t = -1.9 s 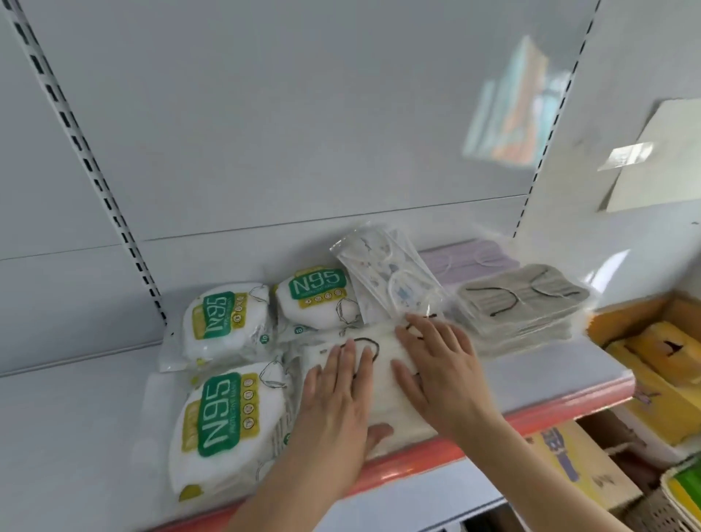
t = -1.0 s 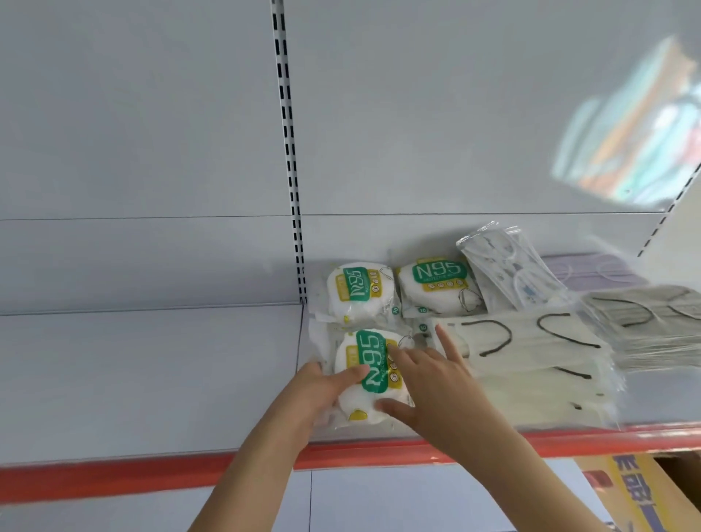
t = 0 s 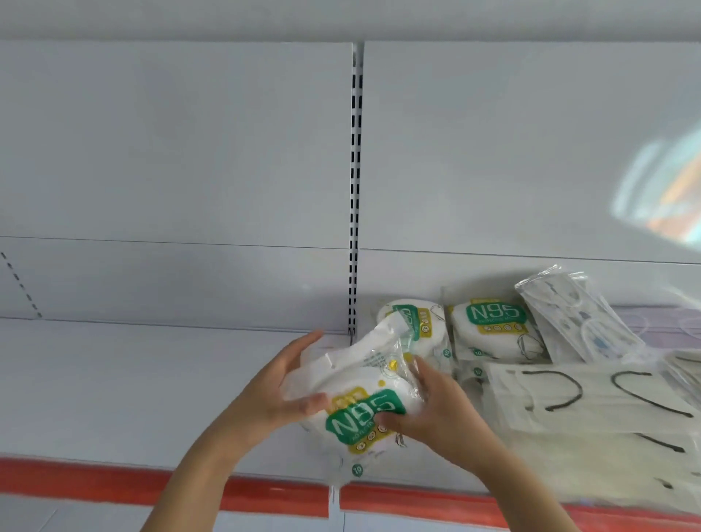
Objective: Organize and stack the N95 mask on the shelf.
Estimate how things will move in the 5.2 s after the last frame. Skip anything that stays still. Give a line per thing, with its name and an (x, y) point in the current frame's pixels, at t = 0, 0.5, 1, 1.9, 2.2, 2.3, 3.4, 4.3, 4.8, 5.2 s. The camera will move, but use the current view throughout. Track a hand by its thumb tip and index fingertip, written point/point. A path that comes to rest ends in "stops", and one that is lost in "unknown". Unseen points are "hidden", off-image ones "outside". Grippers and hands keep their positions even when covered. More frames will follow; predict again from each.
stack of N95 mask packs: (359, 408) (309, 361) (287, 358) (262, 347) (235, 343) (225, 343) outside outside outside outside
stack of N95 mask packs: (416, 327) (416, 327) (398, 326) (339, 359) (318, 357) (309, 355) outside outside outside outside
left hand: (343, 401)/(330, 334) (307, 394)/(314, 362) (287, 374)/(286, 351) (304, 378)/(249, 321) (286, 357)/(211, 333) (282, 364)/(208, 331) outside outside outside outside
right hand: (374, 418)/(388, 378) (384, 348)/(386, 322) (389, 365)/(410, 311) (353, 354)/(362, 334) (318, 350)/(332, 321) (305, 343)/(313, 334) outside outside outside outside

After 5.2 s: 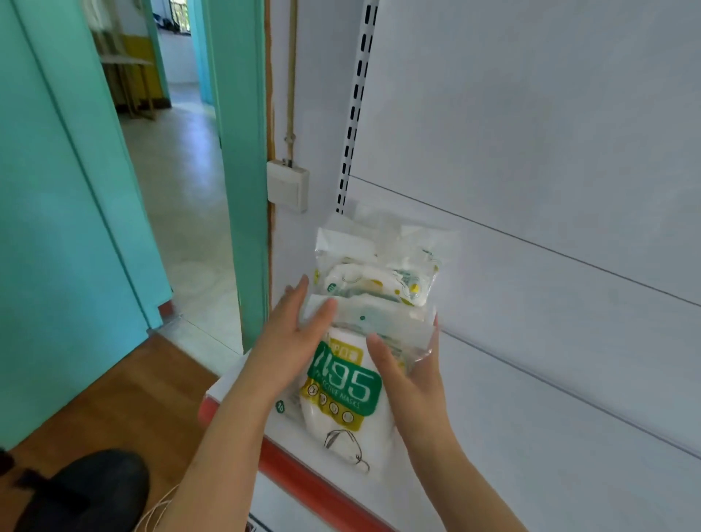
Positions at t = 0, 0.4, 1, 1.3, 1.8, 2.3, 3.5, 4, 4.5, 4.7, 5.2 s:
stack of N95 mask packs: (348, 384) (336, 378) (369, 386) (370, 379) (378, 358) (339, 365) (327, 369) stops
left hand: (332, 290)/(318, 270) (329, 293)/(324, 270) (322, 293)/(320, 301) (317, 316)/(305, 290) (307, 319)/(305, 308) (292, 301)/(316, 304) outside/(700, 397) unknown
right hand: (367, 338)/(404, 303) (326, 386)/(375, 334) (397, 401)/(408, 381) (407, 387)/(404, 366) (416, 365)/(425, 344) (350, 363)/(384, 339) outside unknown

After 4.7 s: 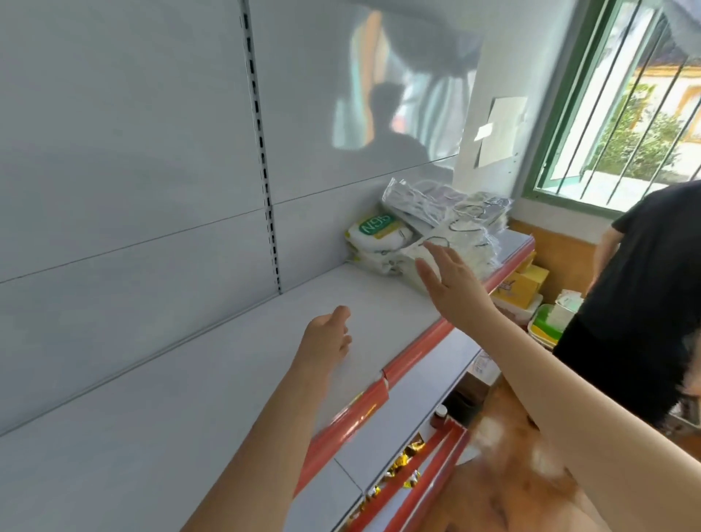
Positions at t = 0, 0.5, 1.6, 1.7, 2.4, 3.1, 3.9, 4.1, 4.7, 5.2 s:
stack of N95 mask packs: (378, 238) (377, 235) (275, 292) (213, 347) hidden hidden hidden hidden hidden hidden
left hand: (350, 307)/(348, 319) (371, 233)/(372, 245) (281, 315)/(261, 292) (239, 362)/(212, 338) unknown
right hand: (414, 257)/(421, 242) (395, 231)/(389, 226) (294, 276)/(262, 251) (229, 335)/(197, 302) unknown

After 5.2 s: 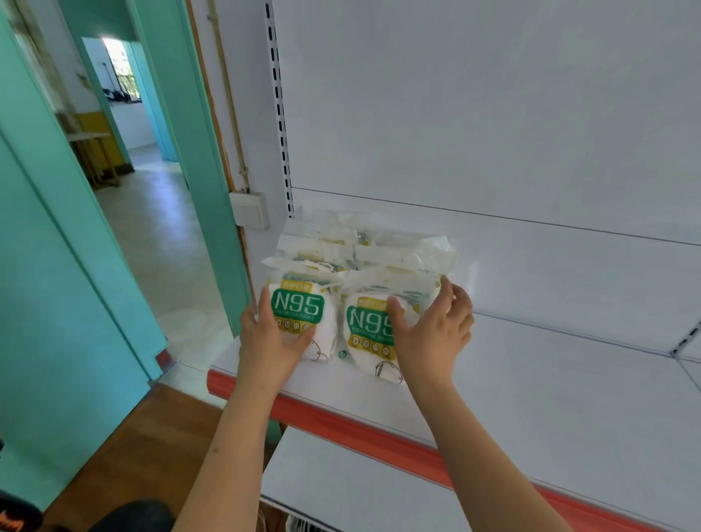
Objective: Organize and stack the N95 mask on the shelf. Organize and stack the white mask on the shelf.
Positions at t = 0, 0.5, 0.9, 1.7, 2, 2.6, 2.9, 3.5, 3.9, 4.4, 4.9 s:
stack of N95 mask packs: (378, 327) (368, 323) (363, 323) hidden hidden hidden hidden hidden hidden hidden hidden
left hand: (316, 324)/(265, 284) (259, 246)/(270, 259) (280, 257)/(278, 258) outside unknown
right hand: (389, 300)/(445, 285) (391, 273)/(442, 276) (385, 268)/(420, 271) outside unknown

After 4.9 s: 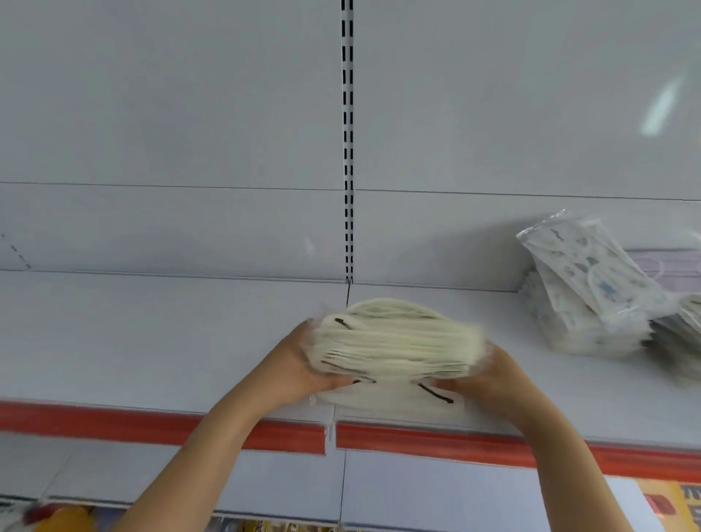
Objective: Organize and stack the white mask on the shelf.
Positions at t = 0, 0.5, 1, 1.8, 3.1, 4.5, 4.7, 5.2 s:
stack of white masks with black loops: (394, 353) (179, 330) outside outside outside outside outside outside
left hand: (361, 377)/(355, 333) (133, 358)/(132, 316) outside outside outside outside outside outside
right hand: (421, 382)/(428, 332) (184, 335)/(190, 288) outside outside outside outside outside outside

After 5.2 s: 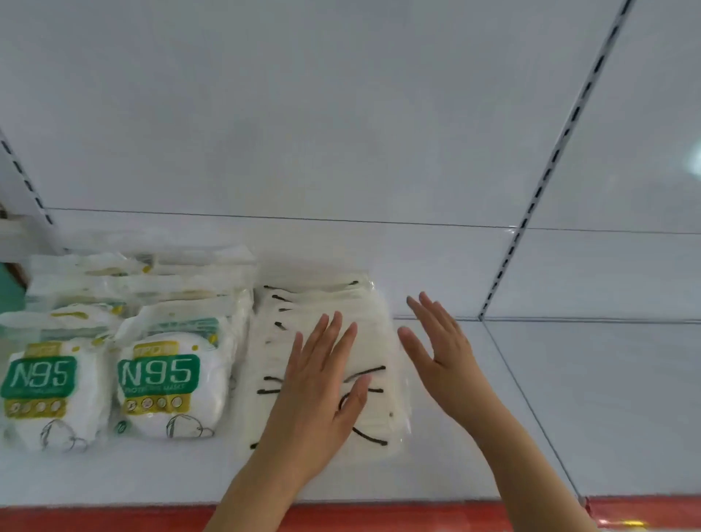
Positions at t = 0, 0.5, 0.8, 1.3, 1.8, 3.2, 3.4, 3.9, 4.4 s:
left hand: (369, 372)/(357, 318) outside outside outside outside outside outside outside outside
right hand: (403, 331)/(407, 294) outside outside outside outside outside outside outside outside

